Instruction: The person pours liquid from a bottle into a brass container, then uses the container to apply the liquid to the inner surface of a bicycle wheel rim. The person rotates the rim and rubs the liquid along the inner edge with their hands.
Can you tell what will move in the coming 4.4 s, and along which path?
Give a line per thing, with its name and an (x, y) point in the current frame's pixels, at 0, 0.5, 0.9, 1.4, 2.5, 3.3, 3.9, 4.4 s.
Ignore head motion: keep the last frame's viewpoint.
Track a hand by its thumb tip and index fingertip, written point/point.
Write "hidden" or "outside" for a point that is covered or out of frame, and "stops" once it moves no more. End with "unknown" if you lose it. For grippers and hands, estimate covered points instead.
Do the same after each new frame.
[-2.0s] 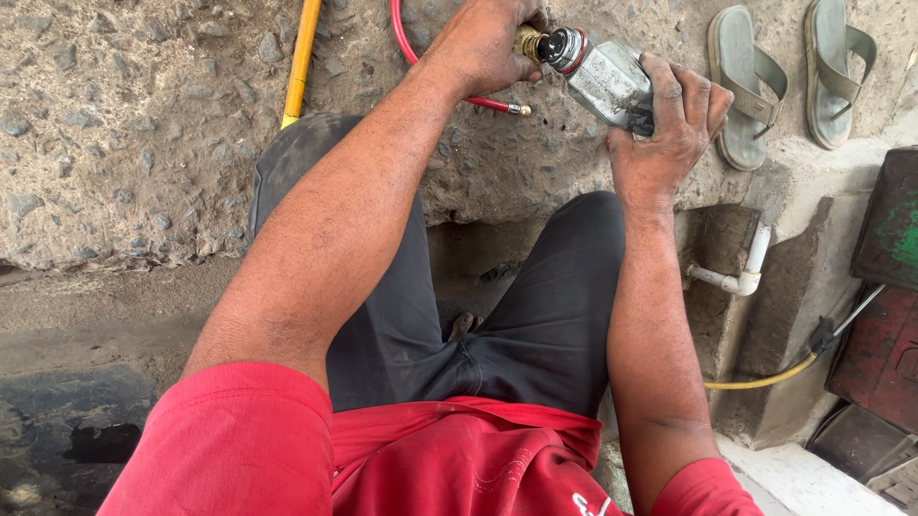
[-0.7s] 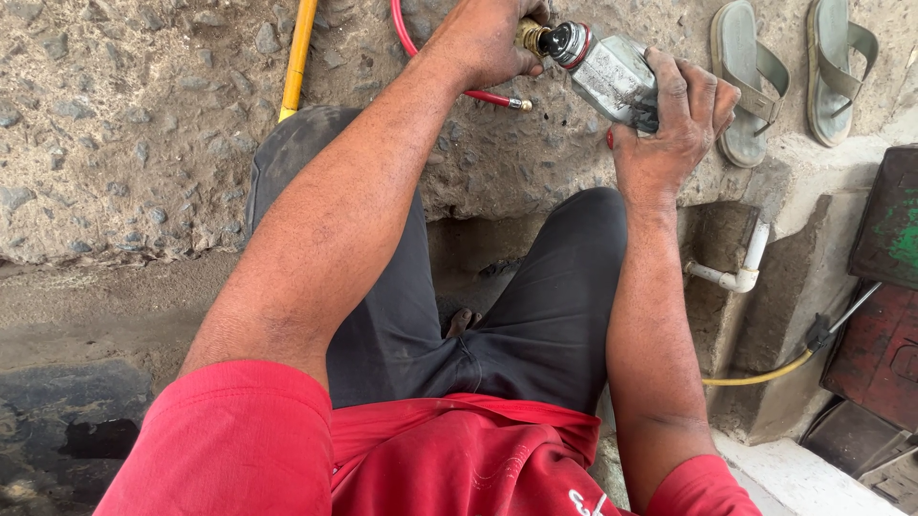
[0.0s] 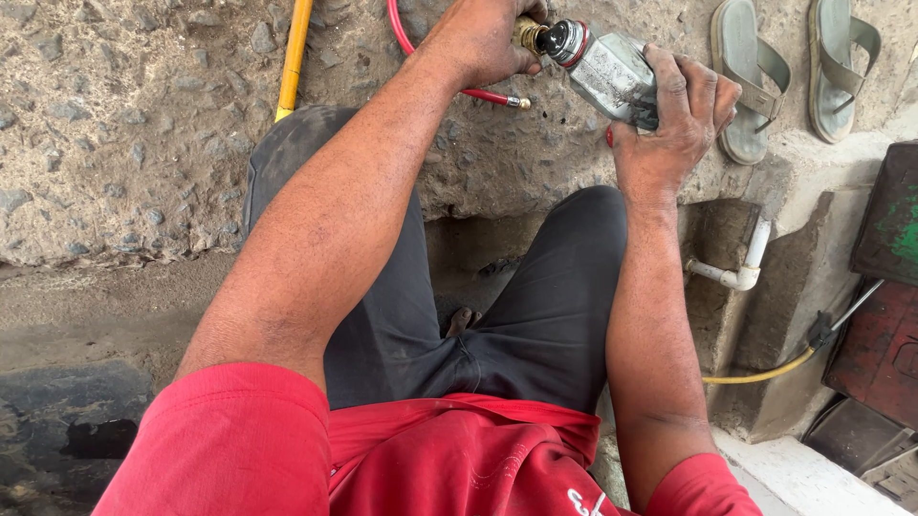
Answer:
left hand: (544, 70)/(544, 13) (545, 69)/(545, 12) (541, 69)/(541, 15) (539, 71)/(539, 14) (532, 71)/(532, 19) (529, 70)/(532, 20) (525, 71)/(528, 19) (518, 61)/(522, 9)
right hand: (628, 119)/(648, 56) (630, 118)/(648, 53) (627, 119)/(646, 55) (624, 121)/(644, 55) (621, 118)/(641, 55) (620, 119)/(637, 57) (614, 112)/(636, 56) (603, 110)/(635, 54)

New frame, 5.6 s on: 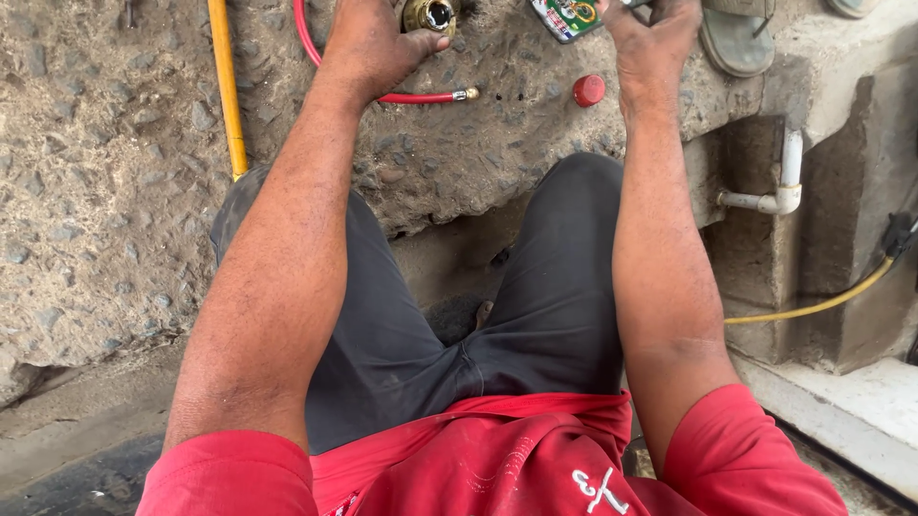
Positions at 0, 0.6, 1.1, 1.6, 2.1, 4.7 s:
grey plastic oil bottle: (574, 14) outside outside outside outside (617, 439)
red bottle cap: (588, 90) (636, 61) outside outside outside (655, 465)
left hand: (452, 37)/outside (460, 54)/outside outside outside (653, 10)/outside (358, 102)/(377, 79)
right hand: (593, 6)/outside (625, 67)/(645, 31) outside outside outside (650, 453)/(662, 472)

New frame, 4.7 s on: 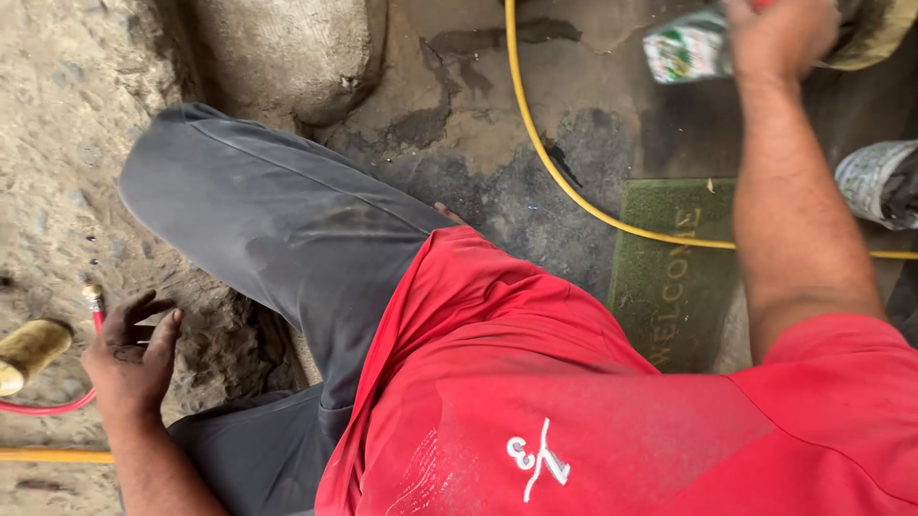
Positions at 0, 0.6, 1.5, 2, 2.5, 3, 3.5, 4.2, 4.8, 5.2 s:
grey plastic oil bottle: (694, 47) (711, 74) stops
brass-coloured squeeze bottle: (21, 362) (21, 362) (21, 362) (21, 362) (21, 348) (21, 344) (26, 334) outside outside outside
black nozzle cap: (3, 281) (3, 281) (3, 281) (4, 254) (0, 287) outside (6, 309) outside outside outside
left hand: (172, 315)/(152, 293) (122, 319)/(104, 312) (109, 309)/(2, 355) (145, 267)/(33, 302) (133, 244)/(33, 277) (113, 235)/(25, 258) (110, 229)/(51, 250) (68, 222)/outside (173, 407)/(151, 436) (252, 393)/(227, 422)
right hand: (739, 3)/outside (752, 9)/outside (168, 50)/(129, 13) (21, 251)/outside unknown

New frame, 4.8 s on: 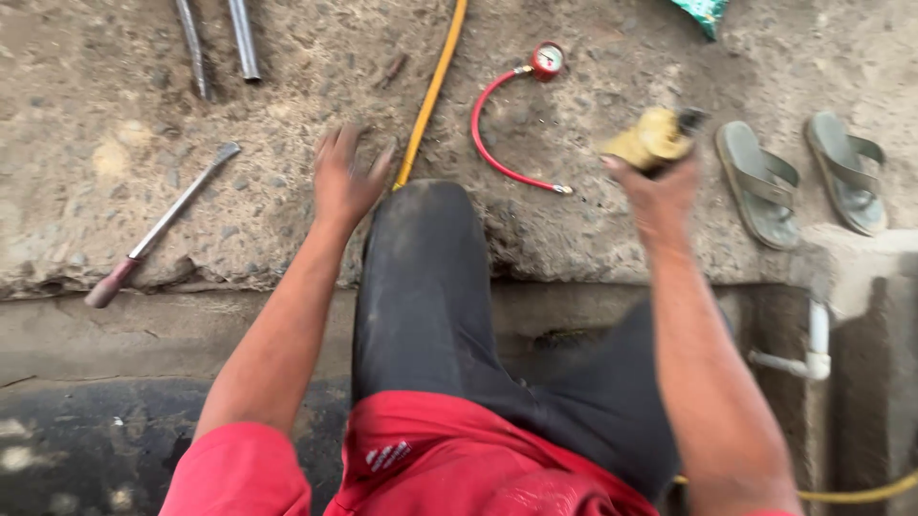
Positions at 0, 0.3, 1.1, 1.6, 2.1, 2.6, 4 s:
brass-coloured squeeze bottle: (647, 142) (688, 196) (658, 424) outside hidden hidden hidden
black nozzle cap: (690, 119) (741, 198) (709, 446) outside outside hidden outside
left hand: (392, 153)/(369, 125) (361, 206)/(336, 174) (350, 267)/(337, 257) outside outside outside outside
right hand: (607, 156)/(653, 123) (653, 218)/(693, 187) (611, 456)/(639, 411) (830, 360)/(881, 317) outside outside outside

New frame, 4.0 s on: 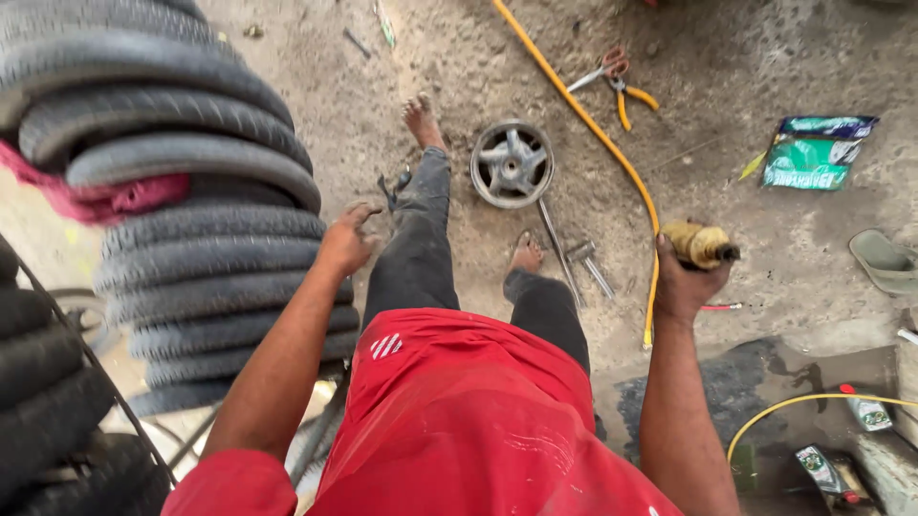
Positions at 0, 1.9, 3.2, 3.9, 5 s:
brass-coloured squeeze bottle: (696, 244) outside outside outside (300, 89)
black nozzle cap: (727, 252) outside outside outside (285, 109)
left hand: (383, 235)/(377, 219) outside outside outside outside
right hand: (660, 237)/(705, 226) outside outside outside (311, 59)/(314, 102)

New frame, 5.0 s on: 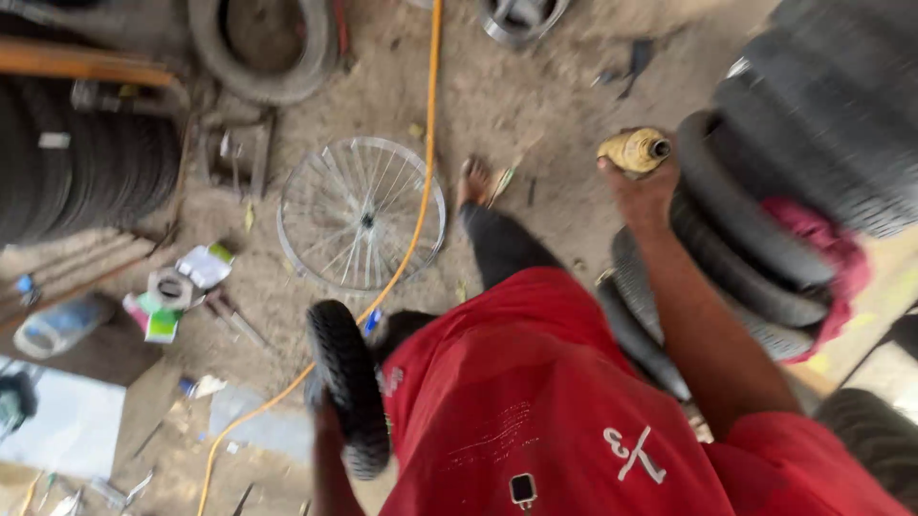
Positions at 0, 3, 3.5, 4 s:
brass-coloured squeeze bottle: (633, 151) outside outside outside
black nozzle cap: (660, 148) outside outside outside
right hand: (602, 160)/(635, 134) outside outside outside

